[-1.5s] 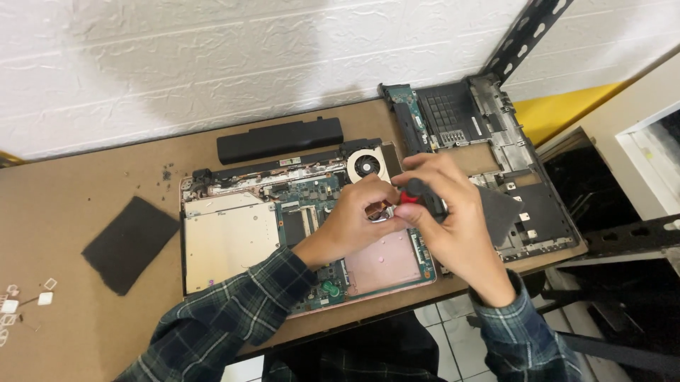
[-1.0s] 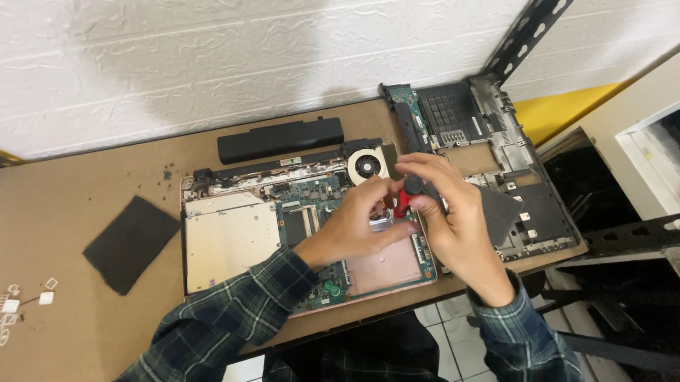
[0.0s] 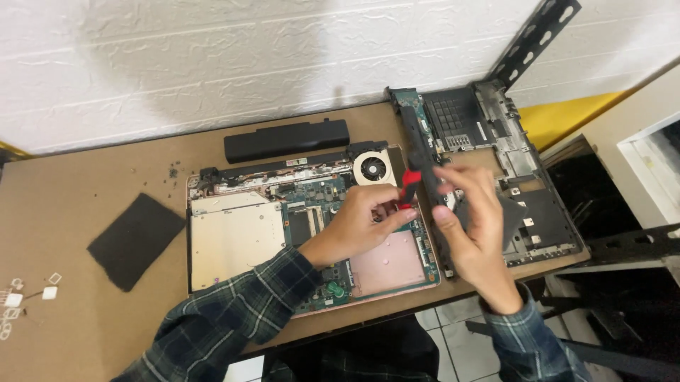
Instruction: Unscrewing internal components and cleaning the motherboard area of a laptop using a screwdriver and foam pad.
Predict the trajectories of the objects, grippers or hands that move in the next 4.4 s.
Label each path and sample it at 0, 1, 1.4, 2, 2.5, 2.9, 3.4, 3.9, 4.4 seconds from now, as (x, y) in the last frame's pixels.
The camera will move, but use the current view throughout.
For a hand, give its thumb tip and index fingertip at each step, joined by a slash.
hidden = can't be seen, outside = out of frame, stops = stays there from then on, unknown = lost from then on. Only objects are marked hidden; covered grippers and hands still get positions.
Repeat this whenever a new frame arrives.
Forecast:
red and black screwdriver: (409, 188) (388, 168) (426, 227) (393, 248) (131, 166) (145, 174) outside (85, 192) (65, 197)
left hand: (413, 216)/(410, 206) (401, 190)/(403, 187) (421, 236)/(423, 227) (386, 259)/(386, 253) (142, 182)/(143, 195) (150, 191)/(145, 205) outside/(45, 146) (99, 160)/(110, 157) (56, 167)/(74, 152)
right hand: (437, 205)/(436, 173) (402, 233)/(402, 232) (426, 233)/(426, 226) (401, 247)/(401, 239) (413, 261)/(410, 256) (404, 263)/(404, 260) (398, 263)/(400, 264) (398, 263)/(399, 263) (444, 249)/(443, 246)

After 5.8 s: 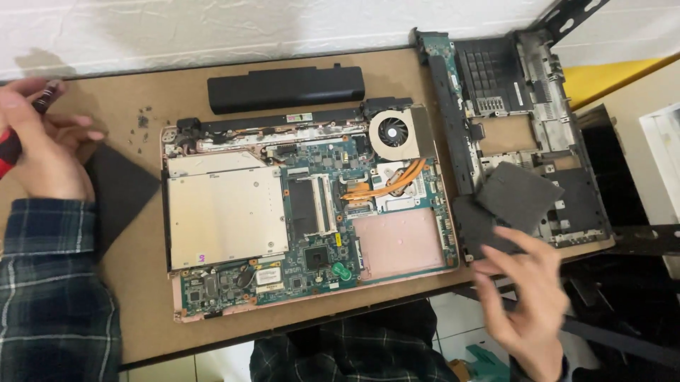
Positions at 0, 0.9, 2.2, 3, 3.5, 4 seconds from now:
red and black screwdriver: (21, 129) hidden (17, 115) (404, 302) (398, 250) (403, 270)
left hand: (19, 99)/(44, 85) (47, 128)/(62, 107) outside/(31, 102) (421, 305)/(442, 293) (418, 258)/(427, 247) (420, 268)/(431, 256)
right hand: (480, 271)/(483, 251) (491, 264)/(487, 246) (461, 247)/(460, 231) (469, 252)/(464, 235) (463, 248)/(460, 234) (460, 247)/(459, 233)

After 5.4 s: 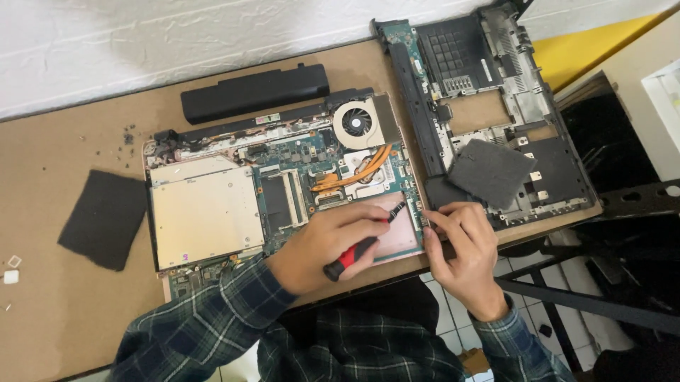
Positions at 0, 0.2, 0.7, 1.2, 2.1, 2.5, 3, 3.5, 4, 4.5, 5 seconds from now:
red and black screwdriver: (362, 246) (360, 252) (357, 243) (360, 256) (358, 252) (353, 241) (355, 239) (359, 249) (359, 253) (341, 247) (340, 244)
left hand: (377, 244)/(387, 237) (379, 250)/(386, 243) (378, 242)/(384, 233) (385, 257)/(388, 248) (383, 254)/(386, 248) (374, 239)/(378, 230) (376, 239)/(379, 230) (383, 253)/(386, 247) (381, 259)/(386, 255) (366, 251)/(369, 253) (363, 248)/(367, 250)

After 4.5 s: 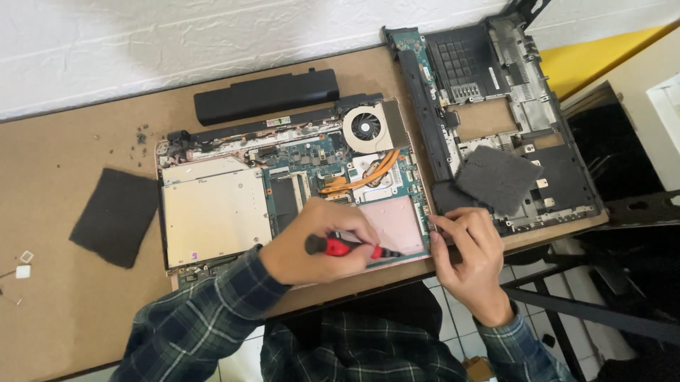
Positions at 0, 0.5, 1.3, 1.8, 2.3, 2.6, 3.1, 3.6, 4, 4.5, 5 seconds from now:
red and black screwdriver: (351, 249) (350, 246) (245, 170) (225, 149) (291, 133) (315, 97) (193, 89) (164, 90) (98, 104) (233, 163) (235, 164)
left hand: (375, 254)/(378, 257) (372, 251)/(377, 253) (270, 176)/(276, 161) (235, 146)/(255, 153) (332, 172)/(322, 143) (344, 153)/(335, 127) (239, 126)/(222, 104) (218, 117)/(205, 101) (162, 126)/(154, 108) (258, 197)/(250, 177) (256, 198)/(249, 183)
right hand: (434, 230)/(431, 218) (434, 230)/(431, 218) (407, 264)/(410, 250) (411, 254)/(412, 248) (435, 239)/(437, 218) (434, 237)/(437, 218) (427, 217)/(429, 208) stops

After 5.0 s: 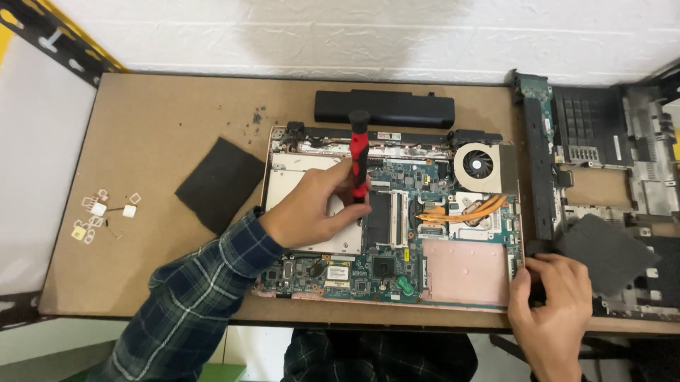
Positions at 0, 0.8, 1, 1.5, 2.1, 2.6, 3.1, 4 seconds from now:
red and black screwdriver: (359, 170) (358, 192) (361, 193) (362, 207) (332, 142) (340, 144) stops
left hand: (369, 207)/(367, 191) (361, 235)/(358, 217) (361, 236)/(358, 217) (362, 244)/(353, 226) (349, 184)/(342, 170) (357, 185)/(349, 175) (358, 187)/(348, 178) (358, 187)/(337, 181)
right hand: (525, 270)/(524, 267) (524, 272)/(525, 269) (524, 272)/(525, 269) (525, 271)/(525, 268) (526, 271)/(527, 268) (417, 320)/(411, 290) (410, 313)/(407, 281) (392, 319)/(391, 279)

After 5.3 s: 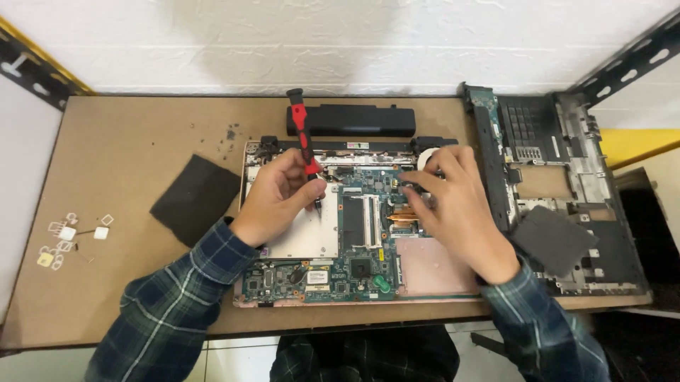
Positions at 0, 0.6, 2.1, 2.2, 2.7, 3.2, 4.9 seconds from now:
red and black screwdriver: (305, 146) (307, 150) (305, 159) (304, 159) (303, 158) (304, 158) (355, 101)
left hand: (323, 183)/(320, 172) (325, 184)/(322, 172) (320, 190)/(317, 177) (320, 190)/(317, 175) (319, 191)/(317, 176) (320, 191)/(317, 177) (375, 141)/(368, 144)
right hand: (410, 191)/(403, 182) (401, 189)/(398, 181) (423, 184)/(403, 183) (431, 182)/(403, 180) (415, 183)/(397, 179) (398, 186)/(397, 177) unknown

